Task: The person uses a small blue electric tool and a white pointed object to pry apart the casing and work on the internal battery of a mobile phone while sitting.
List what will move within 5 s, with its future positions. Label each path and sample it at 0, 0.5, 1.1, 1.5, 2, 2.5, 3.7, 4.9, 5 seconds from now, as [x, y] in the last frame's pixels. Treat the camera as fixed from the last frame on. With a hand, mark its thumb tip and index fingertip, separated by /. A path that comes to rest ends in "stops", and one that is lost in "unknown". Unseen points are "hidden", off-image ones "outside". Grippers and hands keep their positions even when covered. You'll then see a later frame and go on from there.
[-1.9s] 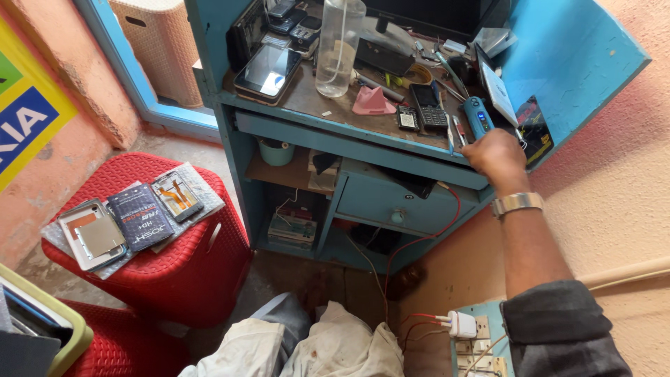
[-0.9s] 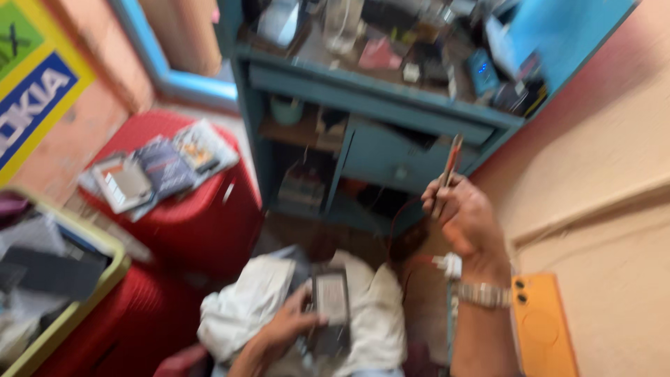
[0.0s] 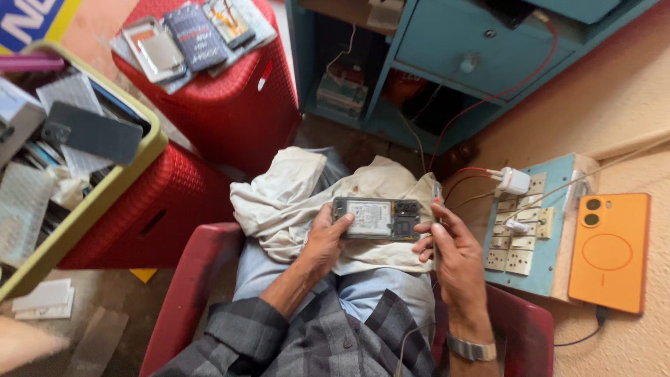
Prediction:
opened smartphone with exposed battery: [377, 219] [379, 218] [375, 219] [376, 218] [376, 218] [374, 218] [376, 217] [367, 218] [359, 221]
slim silver pointed tool: [435, 225] [406, 243] [427, 230] [420, 230] [417, 231] [421, 233] [422, 226] [392, 216] [371, 227]
right hand: [433, 223]/[433, 200] [402, 231]/[400, 216] [418, 218]/[421, 207] [416, 220]/[419, 206] [412, 221]/[415, 206] [411, 221]/[413, 206] [408, 218]/[408, 203] [386, 213]/[384, 191] [368, 216]/[362, 192]

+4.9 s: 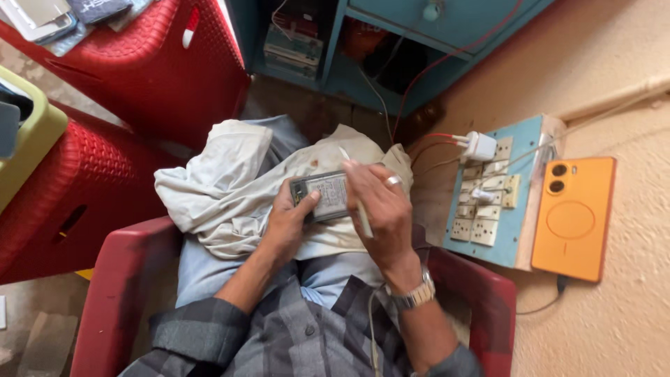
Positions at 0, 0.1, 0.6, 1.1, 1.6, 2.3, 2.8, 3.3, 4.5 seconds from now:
opened smartphone with exposed battery: [334, 195] [325, 199] [356, 194] [354, 203] [353, 204] [355, 203] [355, 200] [359, 201] [365, 195]
slim silver pointed tool: [357, 196] [333, 210] [369, 215] [398, 218] [397, 213] [380, 219] [370, 224] [368, 228] [353, 231]
left hand: [317, 195]/[313, 184] [317, 196]/[317, 182] [325, 208]/[337, 197] [335, 205]/[336, 191] [335, 205]/[337, 191] [336, 203]/[337, 191] [335, 201]/[336, 190] [337, 202]/[336, 190] [340, 212]/[340, 192]
right hand: [350, 192]/[346, 167] [330, 197]/[320, 170] [317, 226]/[301, 203] [387, 208]/[389, 190] [383, 203]/[382, 185] [367, 209]/[366, 191] [356, 214]/[355, 197] [351, 220]/[350, 203] [340, 223]/[336, 207]

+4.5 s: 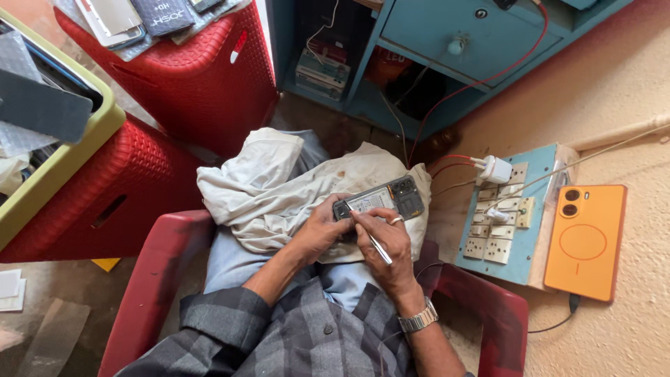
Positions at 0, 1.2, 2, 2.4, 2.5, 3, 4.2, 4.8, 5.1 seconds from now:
slim silver pointed tool: [370, 235] [420, 215] [423, 217] [403, 225] [394, 227] [364, 238] [384, 228] [405, 222] [414, 219]
right hand: [358, 227]/[355, 213] [414, 202]/[412, 191] [410, 205]/[407, 192] [391, 214]/[386, 200] [387, 216]/[381, 203] [358, 226]/[355, 211] [369, 220]/[367, 207] [391, 212]/[389, 199] [400, 208]/[397, 195]

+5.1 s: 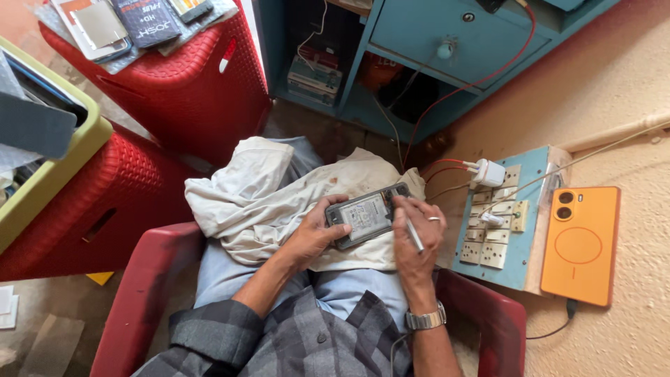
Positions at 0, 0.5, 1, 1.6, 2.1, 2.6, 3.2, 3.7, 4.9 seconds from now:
slim silver pointed tool: [409, 223] [413, 222] [390, 241] [403, 232] [391, 229] [379, 235] [386, 230] [383, 235] [420, 227]
right hand: [395, 213]/[392, 200] [396, 212]/[393, 199] [379, 234]/[377, 219] [392, 224]/[392, 211] [379, 220]/[379, 206] [365, 224]/[365, 210] [374, 222]/[375, 206] [369, 222]/[368, 209] [410, 214]/[409, 201]

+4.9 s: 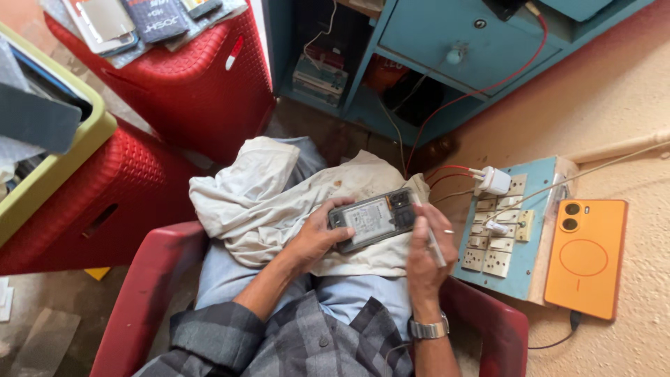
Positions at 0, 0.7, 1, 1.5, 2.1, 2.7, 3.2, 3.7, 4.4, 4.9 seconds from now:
opened smartphone with exposed battery: [374, 219] [370, 226] [370, 224] [374, 222] [369, 230] [369, 230] [367, 231] [366, 231] stops
slim silver pointed tool: [429, 232] [427, 228] [424, 226] [442, 233] [407, 218] [395, 216] [384, 219] [381, 221] [373, 222] [372, 223]
left hand: [353, 233]/[353, 203] [355, 234]/[355, 215] [356, 231]/[360, 210] [356, 232]/[358, 211] [368, 226]/[366, 216] [358, 210]/[367, 212] stops
right hand: [420, 218]/[419, 205] [415, 216]/[415, 203] [413, 213]/[414, 201] [429, 213]/[428, 200] [398, 208]/[390, 197] [380, 204]/[381, 189] [370, 207]/[369, 193] [366, 209]/[366, 193] [363, 210]/[362, 195] [363, 211]/[361, 197]

